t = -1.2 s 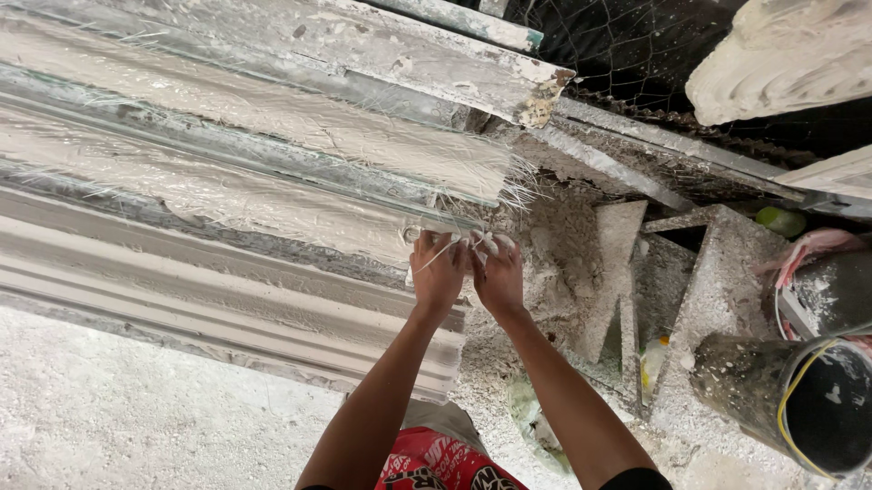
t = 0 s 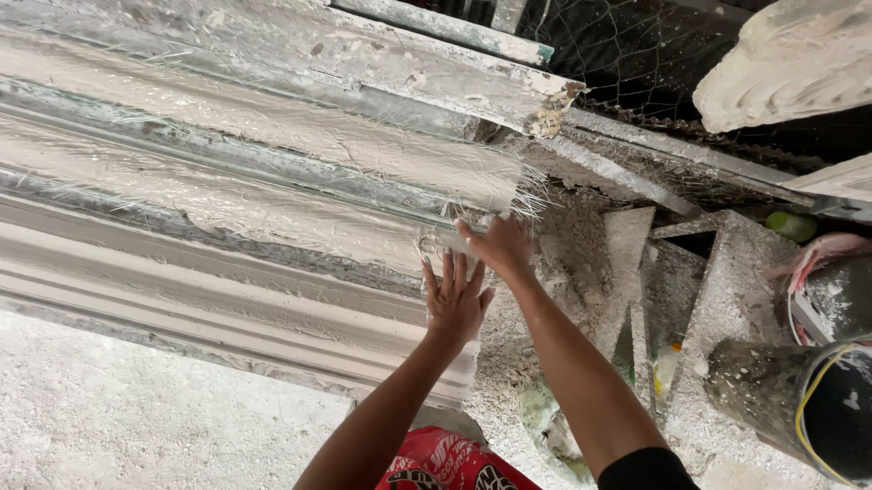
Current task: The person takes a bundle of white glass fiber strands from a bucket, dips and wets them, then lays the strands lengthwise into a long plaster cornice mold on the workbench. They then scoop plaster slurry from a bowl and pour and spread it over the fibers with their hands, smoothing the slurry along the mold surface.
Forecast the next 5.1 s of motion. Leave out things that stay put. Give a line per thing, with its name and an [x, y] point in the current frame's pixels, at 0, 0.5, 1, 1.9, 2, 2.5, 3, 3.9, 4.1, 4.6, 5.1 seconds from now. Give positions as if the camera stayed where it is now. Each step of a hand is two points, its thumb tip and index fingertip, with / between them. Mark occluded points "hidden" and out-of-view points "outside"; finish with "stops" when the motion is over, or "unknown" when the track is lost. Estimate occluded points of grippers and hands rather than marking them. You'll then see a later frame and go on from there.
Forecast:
plaster-soaked white glass fiber strands: [232, 199] [244, 210] [247, 207] [260, 209] [258, 208] [250, 207] [253, 210] [242, 213] [236, 207] [179, 191] [157, 180]
left hand: [496, 285]/[483, 252] [498, 285]/[487, 254] [497, 283]/[487, 253] [496, 287]/[488, 256] [495, 287]/[487, 255] [485, 285]/[482, 257] [464, 314]/[446, 282] [362, 274]/[338, 252] [331, 266]/[307, 244] [256, 243]/[234, 223] [257, 253]/[240, 226]
right hand: [457, 221]/[485, 237] [486, 208]/[491, 209] [532, 168]/[548, 148] [555, 232]/[555, 233] [582, 231]/[588, 231] [492, 271]/[489, 253] [493, 271]/[503, 254] [340, 253]/[319, 214] [306, 243]/[283, 207] [231, 220]/[205, 184] [221, 219]/[194, 180]

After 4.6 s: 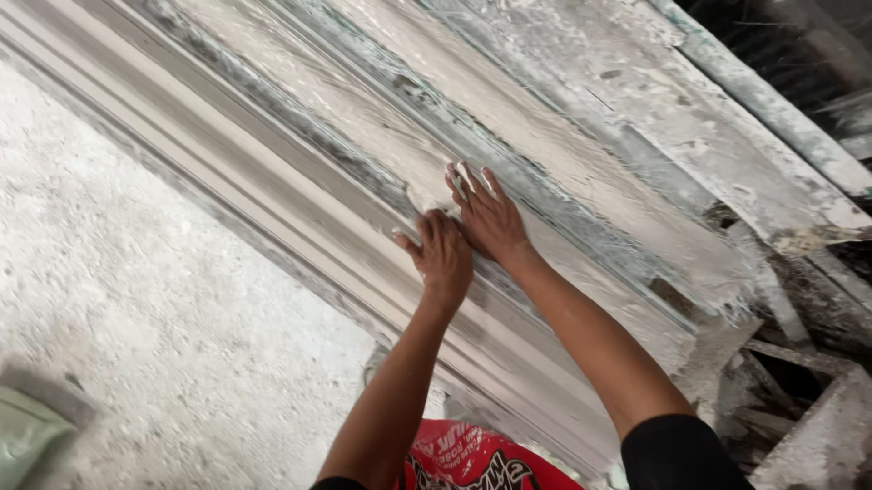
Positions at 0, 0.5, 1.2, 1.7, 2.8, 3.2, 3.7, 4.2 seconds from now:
plaster-soaked white glass fiber strands: [398, 150] [376, 128] [307, 76] outside outside outside outside outside
left hand: [454, 232]/[441, 204] [442, 238]/[434, 204] [348, 160]/[331, 131] [231, 61]/[218, 30] outside outside outside outside
right hand: [448, 204]/[443, 161] [430, 195]/[425, 148] [324, 119]/[315, 62] [189, 10]/outside outside outside outside outside

